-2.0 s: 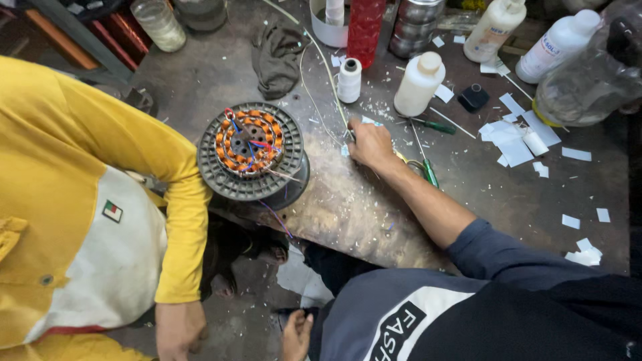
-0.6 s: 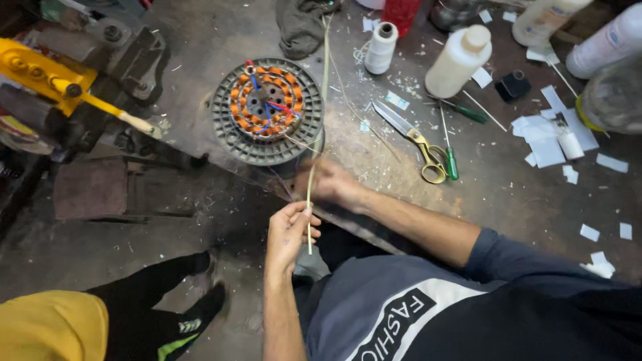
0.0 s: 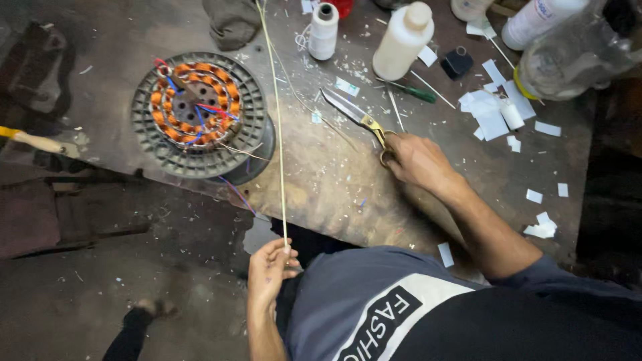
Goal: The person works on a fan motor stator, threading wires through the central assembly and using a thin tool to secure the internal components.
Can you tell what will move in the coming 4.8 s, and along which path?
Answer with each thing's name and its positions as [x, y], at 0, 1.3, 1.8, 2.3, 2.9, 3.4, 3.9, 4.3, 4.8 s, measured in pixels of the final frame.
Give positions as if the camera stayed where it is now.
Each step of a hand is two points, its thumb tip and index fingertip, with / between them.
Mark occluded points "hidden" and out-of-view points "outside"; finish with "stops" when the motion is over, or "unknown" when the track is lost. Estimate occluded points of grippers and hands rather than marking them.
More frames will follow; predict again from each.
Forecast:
long cream insulation sleeve: [279, 130] [286, 158] [282, 171] [285, 166] [269, 156] [274, 154] [279, 153] stops
brass-handled scissors: [370, 123] [319, 241] [305, 246] [357, 204] [321, 221] [303, 245] [348, 206] [319, 223] [315, 235]
left hand: [288, 249]/[290, 241] [286, 254]/[293, 248] [282, 255]/[290, 252] [263, 249]/[267, 244] [281, 240]/[286, 235] [282, 256]/[286, 252] [263, 256]/[266, 249] [278, 245]/[283, 239] [285, 253]/[289, 248]
right hand: [387, 158]/[388, 148] [347, 243]/[360, 243] [335, 252]/[352, 245] [390, 197]/[396, 203] [348, 233]/[364, 223] [331, 253]/[343, 245] [381, 204]/[387, 209] [345, 233]/[361, 225] [345, 239]/[359, 233]

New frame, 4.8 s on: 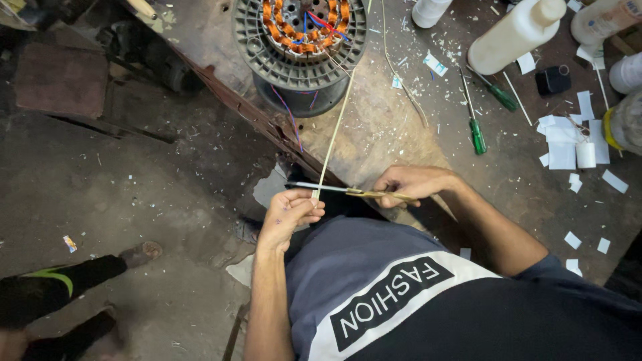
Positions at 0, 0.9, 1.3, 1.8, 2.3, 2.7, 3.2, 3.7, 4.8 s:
long cream insulation sleeve: [346, 98] [356, 97] [357, 95] [360, 96] [363, 98] [393, 90] [455, 39] stops
brass-handled scissors: [354, 192] [358, 195] [391, 179] [379, 181] [378, 185] [396, 188] [420, 167] [421, 144] [452, 109]
left hand: [312, 200]/[317, 197] [317, 206]/[321, 197] [320, 185]/[323, 181] [319, 190]/[322, 186] [327, 198]/[329, 191] [352, 193]/[356, 188] [411, 210]/[423, 199] [410, 243]/[429, 225] [353, 198]/[344, 158]
right hand: [381, 207]/[391, 208] [385, 215]/[392, 216] [419, 192]/[427, 198] [397, 206]/[406, 204] [401, 204]/[405, 206] [419, 219]/[423, 211] [427, 189]/[438, 198] [416, 164]/[421, 176] [353, 203]/[349, 196]

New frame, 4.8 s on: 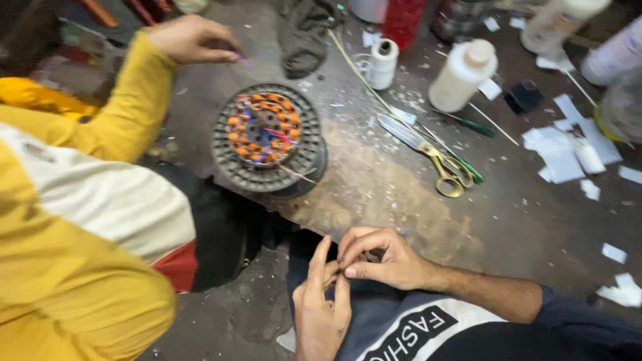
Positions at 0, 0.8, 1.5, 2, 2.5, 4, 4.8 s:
copper-wound fan stator: [264, 130] [264, 130] [272, 120] [315, 151] [344, 182] [356, 205] [355, 205]
grey plastic spool: [267, 143] [267, 143] [273, 133] [314, 161] [339, 189] [347, 211] [344, 210]
left hand: [346, 268]/[328, 233] [249, 88]/[266, 79] [274, 68]/[280, 74] [273, 104]/[299, 93] [270, 131]/[286, 125] [371, 211]/[372, 193] [374, 202]/[378, 183]
right hand: [347, 273]/[343, 266] [320, 160]/[317, 160] [313, 152]/[313, 153] [365, 189]/[364, 188] [435, 192]/[428, 186] [397, 226]/[401, 218] [408, 184]/[409, 184]

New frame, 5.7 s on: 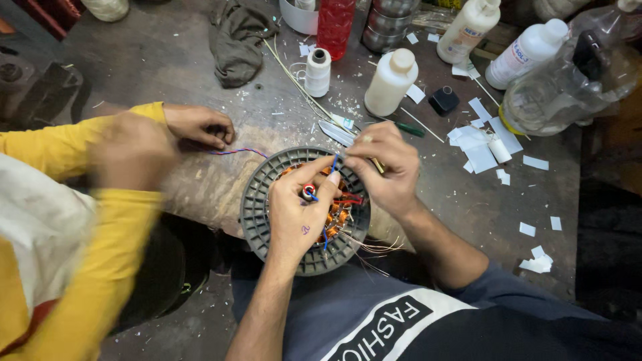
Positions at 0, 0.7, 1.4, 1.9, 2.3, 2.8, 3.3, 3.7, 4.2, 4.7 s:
copper-wound fan stator: [314, 201] [314, 204] [312, 199] [313, 201] [304, 199] stops
short cream sleeve piece: hidden [357, 143] [339, 171] [333, 183] [320, 205] [320, 205] hidden hidden hidden hidden
left hand: [335, 177]/[333, 158] [337, 179]/[333, 176] [341, 179]/[320, 169] [331, 187]/[324, 181] [300, 243]/[301, 222] [315, 215]/[314, 211] [326, 211]/[324, 207] [325, 210]/[322, 201] stops
right hand: [349, 160]/[354, 151] [360, 150]/[355, 120] [345, 173]/[341, 164] [345, 177]/[338, 175] [448, 216]/[434, 218] [357, 183]/[342, 179] [351, 177]/[347, 178] [333, 200]/[330, 188] [349, 183]/[347, 153] [347, 187]/[345, 172]

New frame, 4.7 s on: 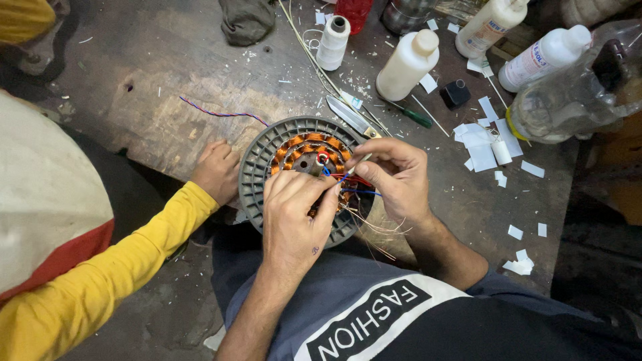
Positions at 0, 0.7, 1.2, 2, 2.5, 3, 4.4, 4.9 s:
short cream sleeve piece: [359, 164] [344, 176] [329, 184] hidden hidden hidden hidden hidden
short cream sleeve piece: hidden hidden hidden hidden [397, 153] hidden [379, 128] [376, 131]
left hand: [337, 189]/[333, 180] [324, 187]/[316, 180] [327, 205]/[329, 188] [333, 184]/[340, 148] [352, 165]/[351, 155] [349, 155]/[346, 153] [354, 159]/[351, 158] [354, 159]/[350, 161]
right hand: [358, 167]/[359, 151] [344, 178]/[349, 158] [327, 219]/[333, 198] [367, 172]/[360, 167] [373, 153]/[376, 131] [427, 150]/[424, 132] [380, 135]/[382, 109] [375, 138]/[378, 111]

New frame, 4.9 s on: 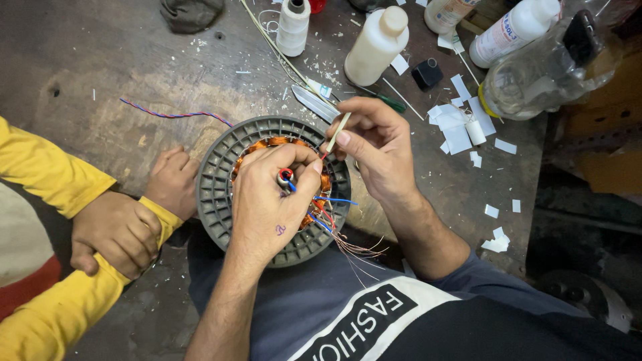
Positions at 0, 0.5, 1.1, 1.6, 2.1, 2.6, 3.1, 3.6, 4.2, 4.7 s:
short cream sleeve piece: hidden hidden [307, 187] [304, 190] [304, 178] [302, 181] [300, 196] [303, 192] [295, 192] [293, 186]
short cream sleeve piece: [338, 132] [326, 150] [298, 193] [290, 206] stops
left hand: [316, 165]/[313, 165] [311, 187]/[303, 151] [265, 202]/[279, 159] [262, 199]/[281, 158] [282, 201]/[306, 155] [281, 206]/[309, 150] [292, 194]/[306, 160] [281, 206]/[310, 158] [280, 203]/[283, 136] [277, 203]/[273, 199]
right hand: [340, 137]/[342, 107] [329, 156]/[332, 134] [321, 192]/[326, 185] [354, 196]/[330, 184] [344, 184]/[335, 171] [357, 187]/[331, 171] [347, 217]/[322, 203] [345, 193]/[332, 186] [336, 209]/[315, 214] [314, 200]/[313, 184]

